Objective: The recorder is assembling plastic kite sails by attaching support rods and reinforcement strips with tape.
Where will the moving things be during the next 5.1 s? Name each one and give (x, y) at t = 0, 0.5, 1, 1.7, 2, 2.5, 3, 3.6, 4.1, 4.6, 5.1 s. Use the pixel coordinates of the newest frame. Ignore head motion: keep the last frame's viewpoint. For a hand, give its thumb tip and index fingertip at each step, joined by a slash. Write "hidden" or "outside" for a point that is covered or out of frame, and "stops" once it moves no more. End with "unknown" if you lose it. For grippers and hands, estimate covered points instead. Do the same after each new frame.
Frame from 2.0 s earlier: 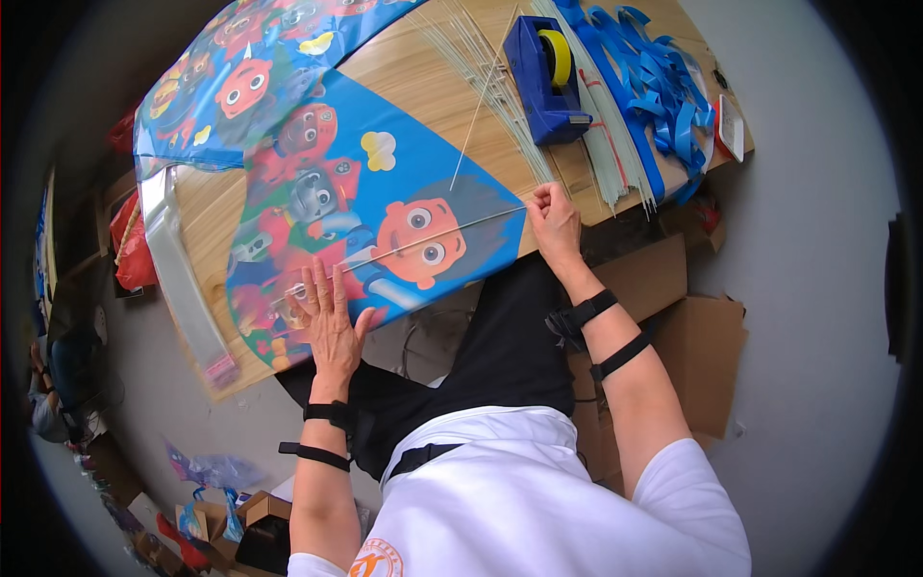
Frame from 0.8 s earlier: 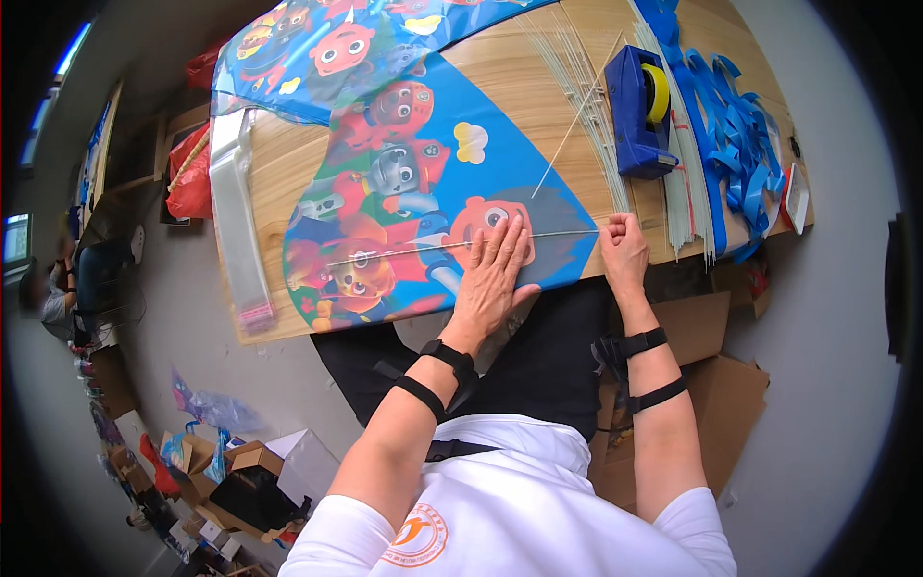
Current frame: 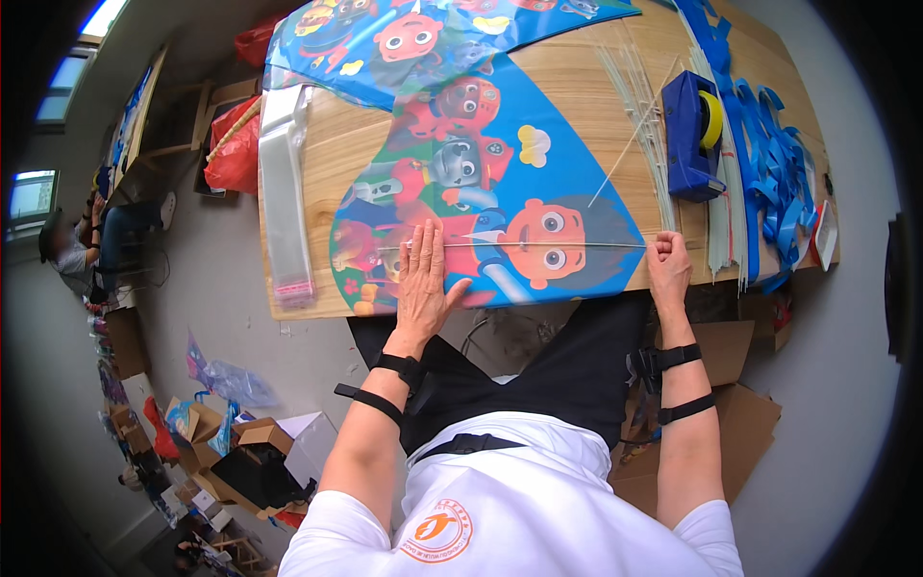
blue cartoon-printed kite sail: (480, 202) (484, 200) (499, 186) (506, 180) (509, 176) (507, 172) (517, 172) stops
thin white spine rod: (512, 244) (516, 243) (584, 244) stops
left hand: (470, 282)/(438, 229) (508, 235)/(517, 196) (617, 218)/(624, 212) (618, 247)/(615, 234) (619, 246)/(615, 236) (621, 245)/(616, 237) (629, 243)/(623, 237) (625, 244)/(631, 224) (628, 248)/(642, 225) (629, 245)/(641, 219) (626, 242)/(637, 216)
right hand: (651, 243)/(660, 235) (645, 243)/(653, 234) (642, 249)/(652, 232) (644, 247)/(653, 231) (647, 246)/(654, 231) (672, 246)/(679, 239) (648, 251)/(654, 245) (653, 254)/(654, 249) (647, 254)/(648, 248) (642, 252)/(641, 247) (639, 247)/(633, 243)

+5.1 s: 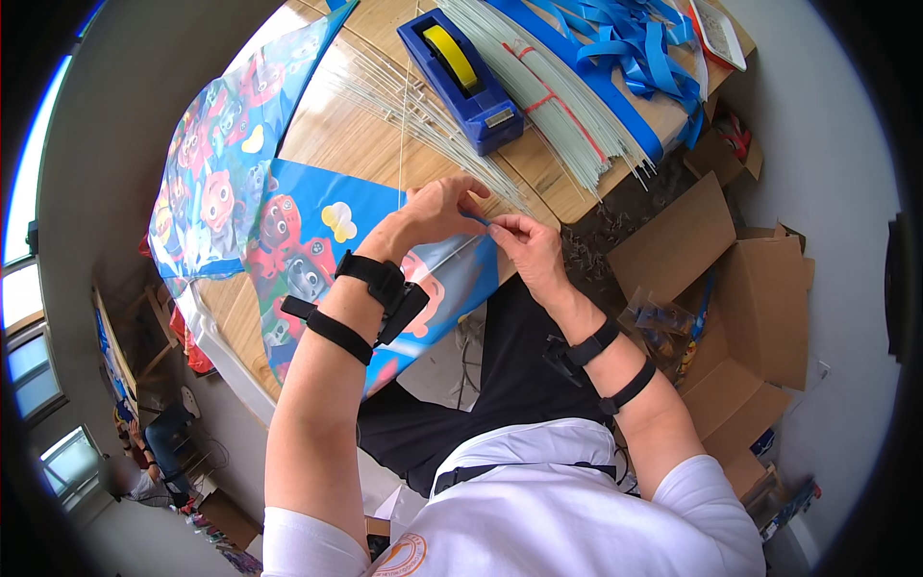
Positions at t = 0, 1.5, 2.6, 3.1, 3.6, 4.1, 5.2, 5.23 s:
thin white spine rod: (433, 268) (447, 254) (414, 271) stops
piece of clear tape: hidden (503, 116) (495, 198) (488, 208) (489, 212) (483, 217) hidden hidden
left hand: (481, 231)/(481, 193) (492, 230)/(486, 221) (477, 214)/(480, 191) (481, 220)/(483, 202) (480, 220)/(483, 214) (478, 221)/(480, 211) (457, 194)/(457, 168) (444, 190)/(438, 161)
right hand: (494, 227)/(492, 224) (514, 133)/(516, 134) (540, 229)/(511, 200) (531, 240)/(503, 211) (532, 240)/(502, 213) (524, 182)/(518, 181) (480, 220)/(485, 218) (483, 218)/(488, 217)

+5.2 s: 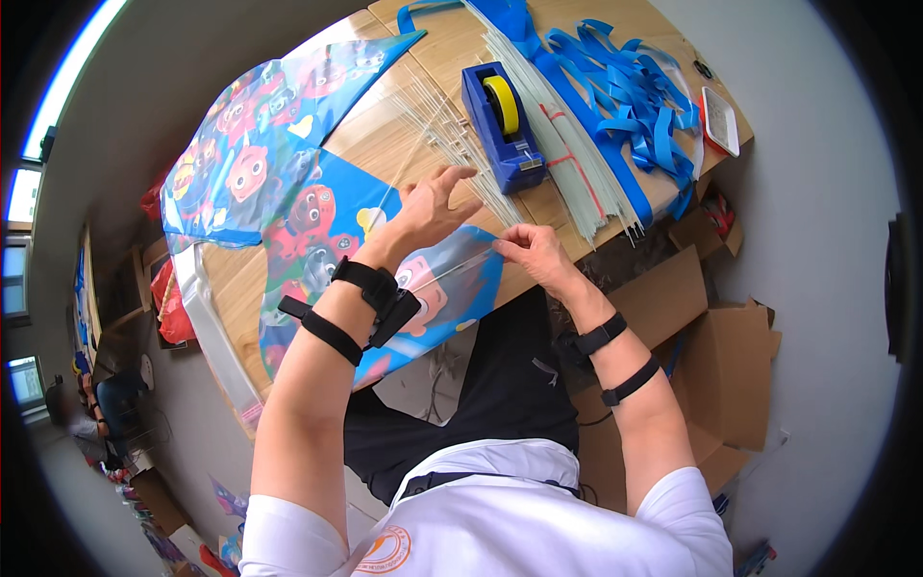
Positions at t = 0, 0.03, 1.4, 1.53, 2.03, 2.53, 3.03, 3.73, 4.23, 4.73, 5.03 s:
blue cartoon-printed kite sail: (361, 252) (363, 255) (352, 289) (353, 283) (347, 290) (352, 288) (362, 291) (357, 288) (363, 285) (332, 387) (241, 544)
thin white spine rod: (421, 286) (423, 285) (393, 313) (393, 312) (388, 316) (391, 319) (398, 315) (394, 315) (400, 303) (346, 377) (351, 378)
left hand: (478, 221)/(480, 201) (469, 215)/(467, 190) (331, 331)/(288, 310) (332, 316)/(299, 286) (371, 361)/(307, 325) (376, 362)/(317, 322) (354, 348)/(312, 320) unknown
right hand: (491, 248)/(494, 248) (494, 246)/(497, 248) (474, 310)/(503, 256) (479, 330)/(499, 278) (429, 266)/(424, 223) (422, 278)/(412, 232) (423, 339)/(419, 287) (460, 330)/(468, 274) (487, 301)/(499, 295) (387, 363)/(393, 340) outside

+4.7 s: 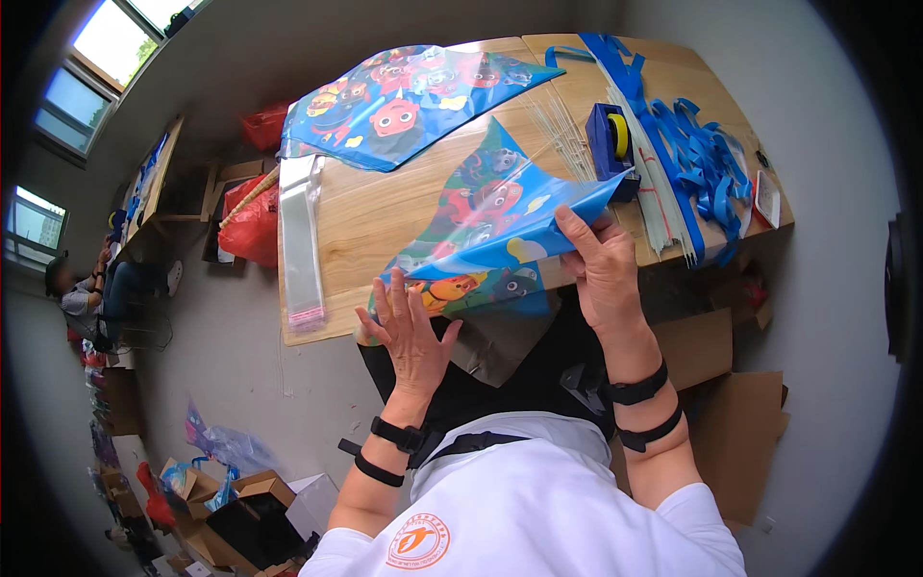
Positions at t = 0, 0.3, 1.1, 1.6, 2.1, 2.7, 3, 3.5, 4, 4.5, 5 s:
blue cartoon-printed kite sail: (493, 231) (502, 184) (584, 218) (457, 213) (466, 238) (463, 245) (445, 252) (442, 240) stops
thin white spine rod: (512, 224) (531, 211) (593, 168) (352, 194) hidden hidden hidden hidden hidden hidden hidden
left hand: (457, 326)/(414, 283) (403, 309)/(343, 282) (416, 264)/(418, 241) (376, 239)/(388, 243) (427, 271)/(402, 236) (349, 285)/(354, 281) (303, 307)/(305, 304) (418, 264)/(398, 225) (440, 255)/(416, 212) (467, 300)/(456, 257) (470, 312)/(465, 273)
right hand: (561, 208)/(557, 208) (645, 56)/(626, 76) (684, 226)/(660, 137) (602, 199)/(630, 187) (574, 239)/(594, 239) (610, 251)/(628, 245) (625, 250)/(642, 246) (489, 233)/(493, 193) (470, 245)/(477, 200) (442, 235)/(437, 195) (434, 189)/(434, 160)

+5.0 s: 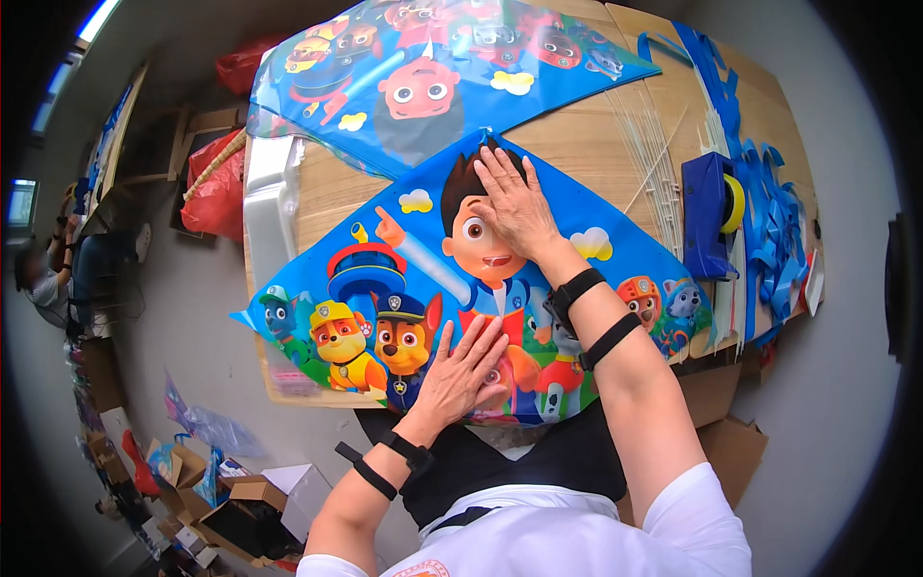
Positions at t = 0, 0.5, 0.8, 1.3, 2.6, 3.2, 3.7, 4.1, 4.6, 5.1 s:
blue cartoon-printed kite sail: (486, 288) (490, 300) (490, 300) (492, 297) (589, 342) (623, 310) (522, 332) (511, 293) (509, 290) (469, 294)
left hand: (506, 387)/(505, 336) (414, 288)/(380, 239) (321, 282)/(298, 231) (272, 300)/(228, 304) (546, 507)/(553, 486) (539, 349)/(518, 334) (424, 348)/(422, 301) (406, 370)/(468, 387) (486, 371)/(500, 373) (411, 340)/(399, 350)
right hand: (473, 206)/(478, 161) (553, 277)/(558, 249) (550, 403)/(551, 377) (522, 430)/(518, 409) (612, 404)/(612, 382) (719, 356)/(716, 345) (678, 358)/(750, 340) (778, 316)/(802, 292) (541, 444)/(550, 424) (608, 339)/(619, 322)

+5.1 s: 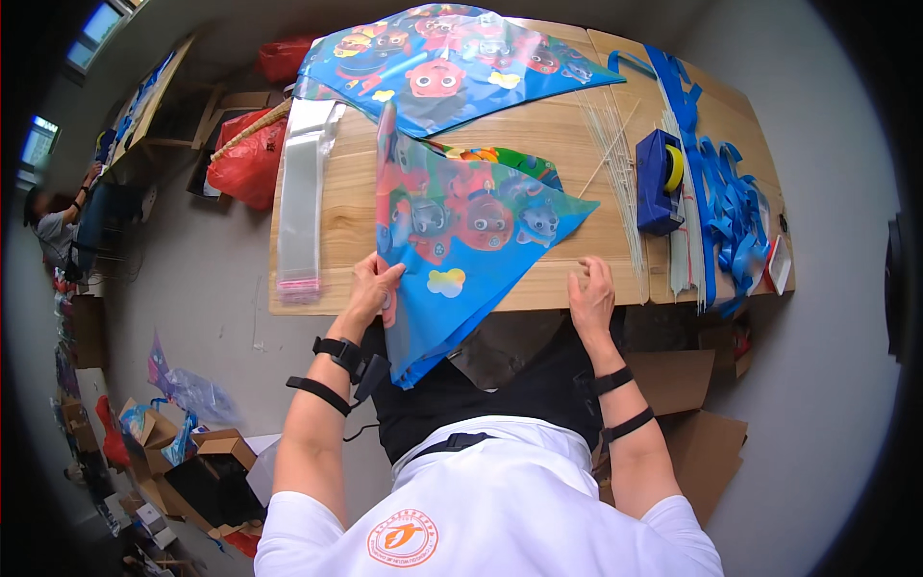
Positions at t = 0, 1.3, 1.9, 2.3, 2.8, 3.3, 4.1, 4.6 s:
blue cartoon-printed kite sail: (454, 238) (420, 204) (474, 224) stops
thin white support rod: hidden hidden hidden hidden hidden (612, 166) (641, 249) (620, 169)
left hand: (402, 265)/(391, 273) (343, 193)/(325, 206) (387, 287)/(364, 252) unknown
right hand: (571, 276)/(580, 263) (538, 260)/(551, 252) (412, 301)/(414, 255) (522, 303)/(547, 257) (587, 214)/(590, 217) (608, 206)/(616, 207) (655, 310)/(656, 312) (626, 218)/(632, 218)

